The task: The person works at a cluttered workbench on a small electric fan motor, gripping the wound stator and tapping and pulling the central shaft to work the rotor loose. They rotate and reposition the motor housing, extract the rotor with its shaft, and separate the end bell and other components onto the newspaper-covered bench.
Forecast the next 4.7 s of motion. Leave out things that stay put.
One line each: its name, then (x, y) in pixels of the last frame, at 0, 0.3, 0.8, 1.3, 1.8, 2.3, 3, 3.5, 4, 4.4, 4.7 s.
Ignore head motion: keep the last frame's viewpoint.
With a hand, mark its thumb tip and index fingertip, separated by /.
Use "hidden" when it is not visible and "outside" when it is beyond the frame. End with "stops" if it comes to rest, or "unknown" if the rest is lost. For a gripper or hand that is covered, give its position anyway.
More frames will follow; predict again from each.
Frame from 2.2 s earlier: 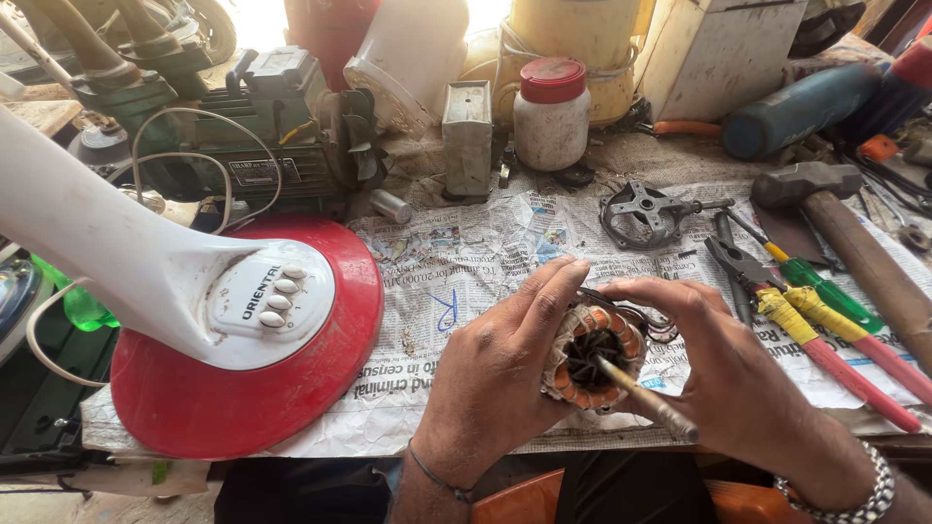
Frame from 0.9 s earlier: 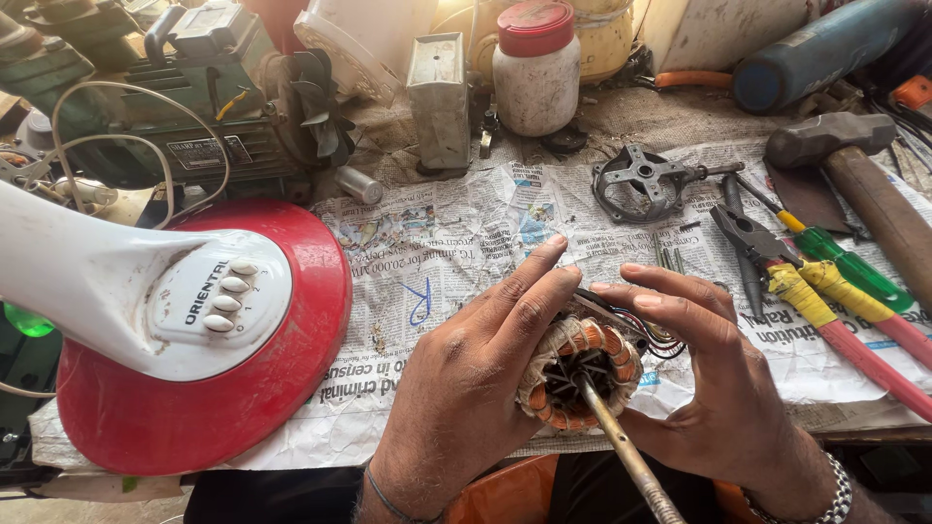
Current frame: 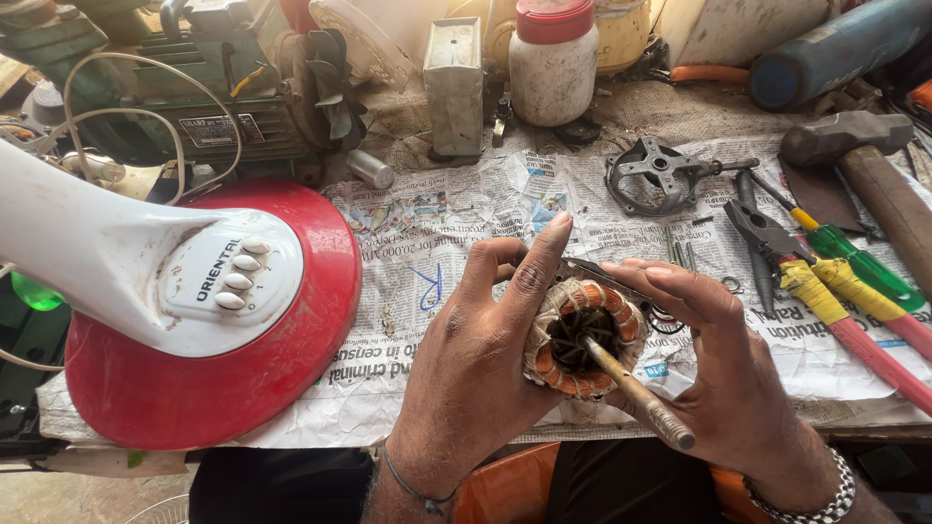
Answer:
small fan motor with copper windings and shaft: (587, 338) (585, 334) (611, 335) (599, 326) (576, 302) (568, 300) (564, 307) (559, 354) (612, 322) (607, 331) (599, 329)
left hand: (592, 388)/(559, 217) (590, 383)/(558, 214) (592, 393)/(583, 222) (593, 387)/(559, 216) (576, 373)/(513, 216) (579, 386)/(506, 240) (547, 401)/(515, 214) (549, 465)/(560, 263) (638, 390)/(583, 228) (630, 371)/(579, 245) (623, 377)/(575, 241)
right hand: (596, 388)/(655, 270) (596, 386)/(656, 271) (589, 409)/(659, 258) (592, 394)/(664, 258) (610, 372)/(694, 241) (632, 314)/(663, 281) (599, 381)/(636, 274) (618, 397)/(606, 298) (669, 316)/(664, 265) (652, 315)/(641, 259) (649, 323)/(652, 263)

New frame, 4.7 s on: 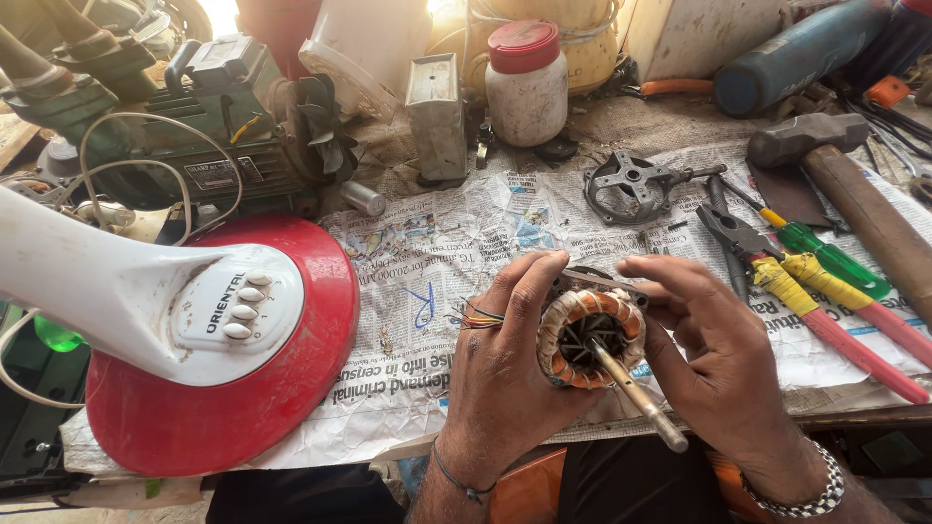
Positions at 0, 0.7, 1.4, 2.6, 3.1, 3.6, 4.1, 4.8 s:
small fan motor with copper windings and shaft: (593, 335) (588, 309) (586, 288) (569, 272) stops
left hand: (619, 381)/(560, 252) (615, 364)/(574, 246) (621, 329)/(563, 235) (611, 321)/(553, 211) (613, 319)/(549, 206) (620, 320)/(547, 211) (625, 319)/(545, 210) (630, 321)/(545, 212)
right hand: (642, 326)/(639, 268) (638, 387)/(621, 337) (648, 367)/(609, 335) (629, 310)/(611, 311) (618, 308)/(609, 313) (600, 327)/(597, 277) (612, 307)/(599, 291) (613, 300)/(617, 304)

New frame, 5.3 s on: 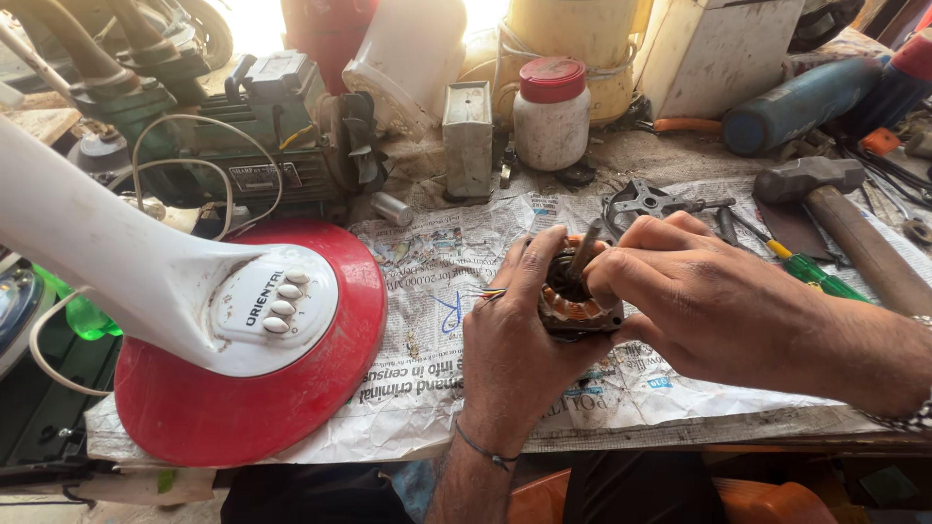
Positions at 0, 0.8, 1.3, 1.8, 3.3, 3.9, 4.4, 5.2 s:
small fan motor with copper windings and shaft: (577, 290) (581, 286) (583, 286) (582, 285) (585, 283) (589, 276) (593, 261) (591, 274)
left hand: (640, 331)/(562, 230) (643, 329)/(564, 226) (639, 332)/(566, 224) (639, 333)/(570, 224) (629, 324)/(556, 221) (610, 316)/(513, 208) (470, 392)/(481, 313) (623, 319)/(540, 234)
right hand: (616, 339)/(602, 293) (618, 340)/(607, 293) (617, 339)/(620, 305) (632, 314)/(622, 318) (613, 315)/(618, 304) (607, 335)/(606, 268) (629, 295)/(621, 229) (637, 317)/(621, 281)

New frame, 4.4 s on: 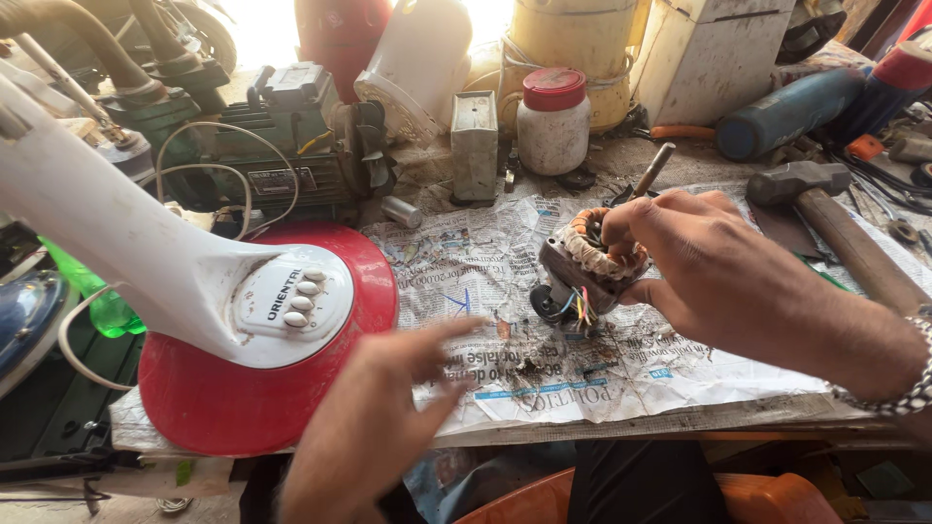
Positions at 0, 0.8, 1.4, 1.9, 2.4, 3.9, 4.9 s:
left hand: (476, 389)/(486, 313) (623, 318)/(543, 237) (620, 308)/(532, 234) (617, 316)/(559, 222) (603, 317)/(557, 217) (602, 326)/(546, 221) (601, 321)/(546, 227)
right hand: (629, 295)/(621, 230) (637, 315)/(621, 280) (614, 322)/(595, 267) (606, 335)/(597, 269) (620, 322)/(599, 280) (608, 325)/(595, 278) (608, 328)/(596, 291)

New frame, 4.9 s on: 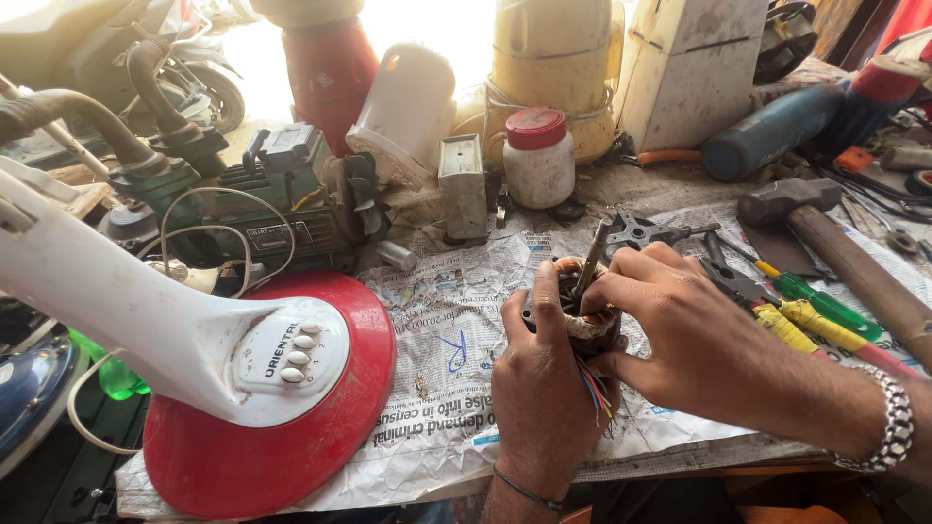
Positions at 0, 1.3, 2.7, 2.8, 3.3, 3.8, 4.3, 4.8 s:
small fan motor with copper windings and shaft: (581, 303) (576, 300) (587, 319) (588, 319) (590, 331) (606, 362) (613, 376) (609, 386)
left hand: (605, 349)/(541, 260) (609, 355)/(537, 258) (622, 348)/(551, 271) (622, 349)/(549, 273) (623, 373)/(565, 279) (635, 420)/(608, 306) (644, 439)/(625, 323) (646, 458)/(627, 334)
right hand: (613, 357)/(597, 320) (623, 353)/(590, 313) (608, 292)/(599, 274) (610, 289)/(599, 274) (601, 311)/(609, 292) (640, 373)/(652, 342) (659, 411)/(658, 370) (646, 448)/(653, 396)

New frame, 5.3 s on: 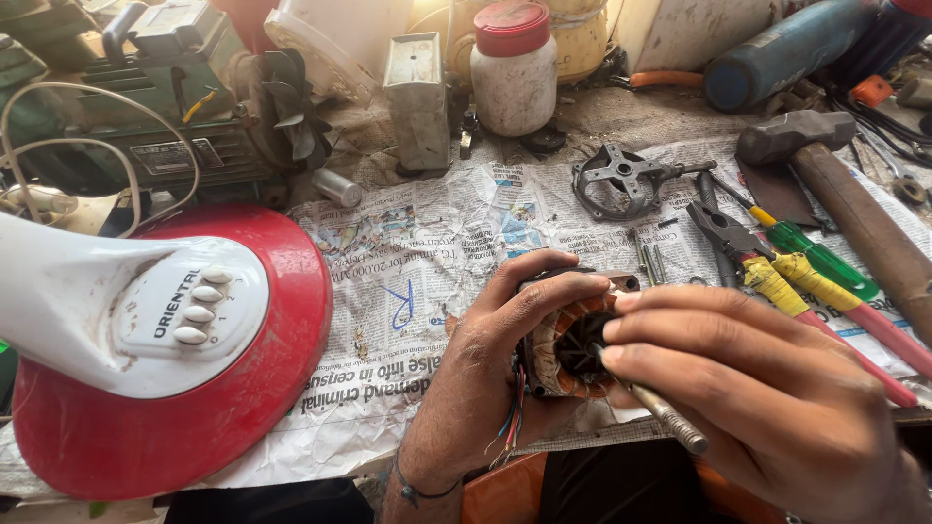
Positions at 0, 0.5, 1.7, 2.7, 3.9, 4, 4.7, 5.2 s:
small fan motor with copper windings and shaft: (574, 342) (574, 340) (577, 350) (577, 349) (572, 303) (572, 295) (591, 289) (575, 297)
left hand: (606, 401)/(600, 279) (600, 405)/(600, 278) (624, 427)/(605, 303) (612, 421)/(605, 291) (599, 372)/(531, 240) (592, 364)/(520, 234) (593, 383)/(527, 238) (584, 376)/(555, 270)
right hand: (631, 402)/(620, 345) (630, 378)/(617, 336) (634, 414)/(612, 362) (632, 404)/(624, 359) (581, 376)/(580, 230) (577, 363)/(590, 228) (619, 366)/(598, 229) (608, 357)/(581, 257)

